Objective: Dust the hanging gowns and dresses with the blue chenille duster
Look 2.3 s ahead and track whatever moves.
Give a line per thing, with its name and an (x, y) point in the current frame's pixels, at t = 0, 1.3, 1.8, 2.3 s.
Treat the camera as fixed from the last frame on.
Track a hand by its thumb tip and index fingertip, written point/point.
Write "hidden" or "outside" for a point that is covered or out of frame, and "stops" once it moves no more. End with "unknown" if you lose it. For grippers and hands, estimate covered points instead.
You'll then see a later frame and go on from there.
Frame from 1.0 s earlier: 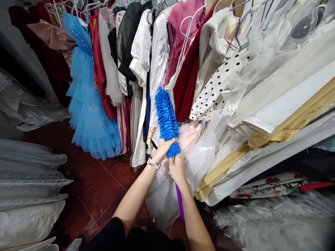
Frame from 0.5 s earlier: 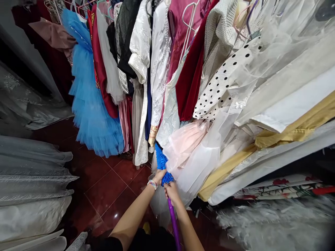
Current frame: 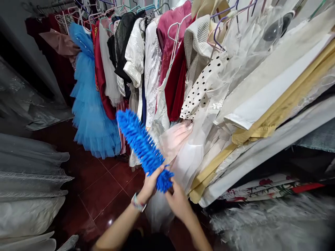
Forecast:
blue chenille duster with purple handle: (149, 156) (174, 178) (174, 212) (172, 189)
left hand: (164, 165)/(162, 163) (183, 183)/(179, 183) unknown

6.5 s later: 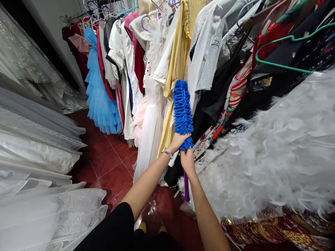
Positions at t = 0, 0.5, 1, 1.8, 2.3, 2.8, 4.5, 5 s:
blue chenille duster with purple handle: (184, 125) (177, 171) (189, 183) (189, 136) (182, 175) (203, 149) (249, 123) (220, 164)
left hand: (191, 133)/(188, 129) (184, 177)/(181, 176) (202, 192)/(197, 189) (198, 145)/(193, 144) unknown
right hand: (182, 148)/(181, 146) (176, 188)/(175, 189) (203, 216)/(200, 211) (192, 161)/(190, 158) (186, 193)/(184, 192) (222, 192)/(217, 190) (254, 168)/(245, 170) (220, 182)/(220, 187)

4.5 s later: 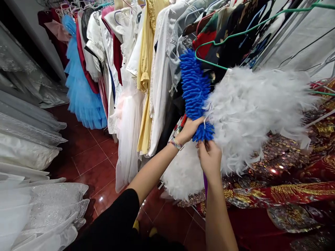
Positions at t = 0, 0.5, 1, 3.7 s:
blue chenille duster with purple handle: (198, 108) (186, 147) (167, 165) (100, 226)
right hand: (199, 142)/(197, 146) (184, 161)/(185, 167) (168, 185)/(170, 192) (122, 222)/(126, 221)

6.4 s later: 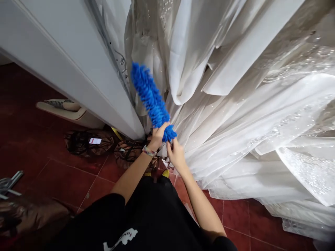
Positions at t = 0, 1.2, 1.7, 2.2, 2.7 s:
blue chenille duster with purple handle: (158, 113) (154, 143) (155, 102) (158, 126) (155, 132)
right hand: (169, 144)/(167, 140) (161, 159)/(161, 158) (166, 138)/(165, 138) (163, 144)/(164, 144) (162, 155)/(161, 158)

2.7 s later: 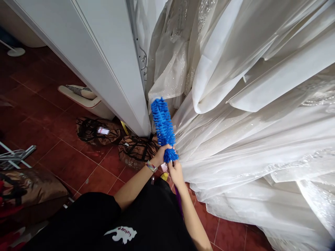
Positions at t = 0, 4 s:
blue chenille duster with purple handle: (165, 136) (190, 143)
left hand: (172, 148)/(172, 148) (210, 170)/(206, 164)
right hand: (168, 161)/(166, 163) (199, 182)/(196, 177)

